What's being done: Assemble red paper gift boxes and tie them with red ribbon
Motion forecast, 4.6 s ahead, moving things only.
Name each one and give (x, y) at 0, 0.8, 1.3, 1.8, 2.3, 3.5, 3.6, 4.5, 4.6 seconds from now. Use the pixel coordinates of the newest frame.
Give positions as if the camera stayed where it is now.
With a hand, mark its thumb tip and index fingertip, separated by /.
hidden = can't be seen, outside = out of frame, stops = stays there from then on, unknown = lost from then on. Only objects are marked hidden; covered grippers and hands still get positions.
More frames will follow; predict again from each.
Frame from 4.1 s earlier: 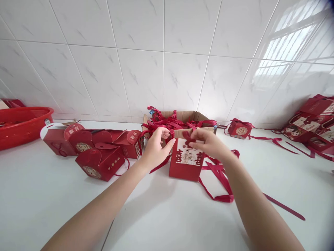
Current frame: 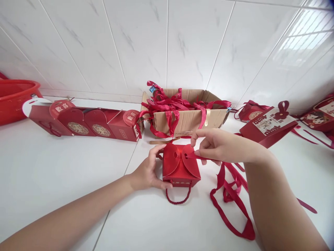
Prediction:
red gift box with rope handle: (181, 166) (181, 168) (180, 169) (179, 172) (176, 177) (180, 182) (179, 181) (179, 166) (179, 166)
red satin ribbon: (227, 209) (216, 209) (215, 210) (214, 212) (214, 215) (209, 202) (210, 202) (189, 146) (181, 147)
left hand: (172, 189)/(166, 146) (172, 191)/(167, 147) (171, 192)/(168, 149) (173, 192)/(179, 173) (167, 182)/(169, 162) (171, 147)/(162, 157) (170, 137)/(163, 150) (158, 33)/(152, 62) (157, 14)/(149, 45)
right hand: (199, 155)/(196, 151) (185, 163)/(184, 152) (199, 159)/(199, 150) (197, 160)/(193, 159) (184, 160)/(174, 158) (174, 158)/(179, 148) (181, 162)/(181, 144) (198, 178)/(198, 162) (199, 166)/(204, 168)

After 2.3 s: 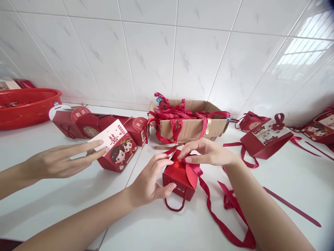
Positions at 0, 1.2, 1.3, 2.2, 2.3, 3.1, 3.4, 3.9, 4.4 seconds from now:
red gift box with rope handle: (181, 176) (183, 181) (182, 179) (183, 168) stops
red satin ribbon: (213, 211) (209, 201) (209, 200) (192, 147) (185, 150) (188, 143) (186, 144) (203, 135) (199, 122)
left hand: (172, 183)/(174, 164) (176, 151)/(168, 159) (176, 142)/(169, 152) (174, 71)/(169, 88) (175, 65)/(170, 83) (154, 61)/(168, 68) (169, 78)/(180, 60) (179, 66)/(172, 56) (189, 62)/(172, 49)
right hand: (187, 162)/(178, 161) (179, 160)/(183, 152) (184, 164)/(185, 148) (199, 181)/(200, 167) (200, 171)/(205, 172) (241, 126)/(229, 124) (231, 114)/(226, 119) (229, 80)/(224, 95) (205, 91)/(201, 98)

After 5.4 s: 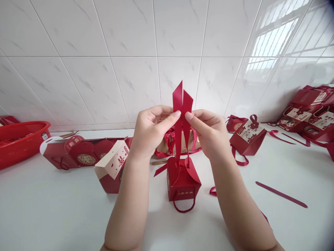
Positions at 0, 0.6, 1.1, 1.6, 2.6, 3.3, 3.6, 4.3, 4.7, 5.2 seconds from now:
red satin ribbon: (182, 132) (185, 142) (184, 143) (184, 141) (193, 128) (193, 131) (188, 130) (181, 132) (181, 149) (184, 165)
left hand: (183, 114)/(182, 115) (178, 108)/(177, 115) (182, 114)/(180, 121) (182, 110)/(181, 117) (192, 120)/(182, 119) (190, 137)/(190, 137) (188, 121)/(179, 130) (189, 116)/(190, 127) unknown
right hand: (187, 114)/(186, 119) (198, 108)/(199, 116) (196, 109)/(197, 117) (197, 108)/(197, 115) (192, 112)/(188, 128) (194, 116)/(188, 127) (194, 130)/(191, 135) (191, 137)/(184, 140) (211, 157)/(214, 166) (218, 167)/(232, 171)

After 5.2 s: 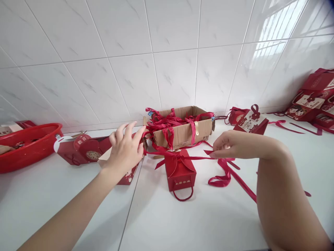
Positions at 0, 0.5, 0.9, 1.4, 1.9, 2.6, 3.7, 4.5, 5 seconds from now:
red satin ribbon: (178, 157) (181, 158) (180, 158) (180, 160) (179, 161) (179, 156) (186, 149) (184, 150) (180, 151)
left hand: (140, 143)/(145, 133) (167, 158)/(168, 152) (169, 160)/(163, 163) (166, 159)/(159, 167) (165, 160)/(157, 167) (161, 159)/(157, 168) (186, 151)/(189, 151) (180, 146)/(183, 147) (178, 146)/(178, 145)
right hand: (211, 156)/(225, 161) (187, 163)/(191, 162) (190, 163)/(196, 163) (197, 165)/(202, 164) (200, 165)/(204, 163) (192, 151)/(192, 153) (192, 144)/(188, 147) (189, 152)/(196, 156) (181, 158)/(185, 159)

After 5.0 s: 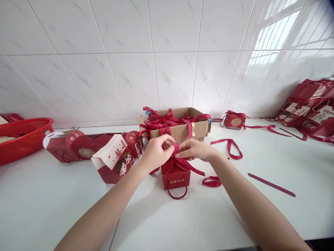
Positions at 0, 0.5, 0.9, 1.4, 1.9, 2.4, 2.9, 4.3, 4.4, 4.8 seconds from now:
red satin ribbon: (177, 151) (173, 153) (174, 152) (171, 151) (171, 150) (180, 154) (180, 154) (181, 160) (181, 160) (177, 158)
left hand: (174, 146)/(175, 145) (169, 155)/(164, 152) (170, 152)/(157, 161) (172, 147)/(169, 153) (166, 138)/(162, 139) (177, 154)/(173, 155) (181, 159)/(179, 155) (181, 159)/(176, 157) (180, 160)/(177, 160) (174, 158)/(177, 159)
right hand: (177, 158)/(181, 159) (175, 155)/(172, 158) (175, 149)/(171, 154) (176, 158)/(176, 163) (171, 154)/(176, 165) (178, 155)/(185, 150) (179, 156)/(184, 152) (178, 154)/(175, 161) (178, 155)/(175, 161) (185, 152)/(186, 153)

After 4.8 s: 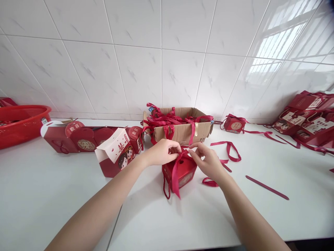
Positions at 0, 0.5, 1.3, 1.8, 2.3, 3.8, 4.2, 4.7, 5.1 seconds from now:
red satin ribbon: (182, 155) (181, 161) (179, 161) (180, 161) (181, 163) (177, 161) (179, 161) (182, 163) (185, 164)
left hand: (179, 156)/(181, 157) (179, 159)/(185, 160) (175, 157)/(175, 160) (182, 152)/(176, 161) (183, 156)/(177, 162) (174, 154)/(168, 158) (181, 151)/(173, 155) (179, 160)/(176, 159) (184, 163)/(181, 164)
right hand: (190, 150)/(190, 152) (190, 161)/(184, 157) (193, 161)/(195, 164) (198, 162)/(206, 175) (201, 193)/(223, 208) (197, 167)/(180, 161) (194, 162)/(192, 156) (196, 159)/(198, 162) (195, 159)/(202, 168)

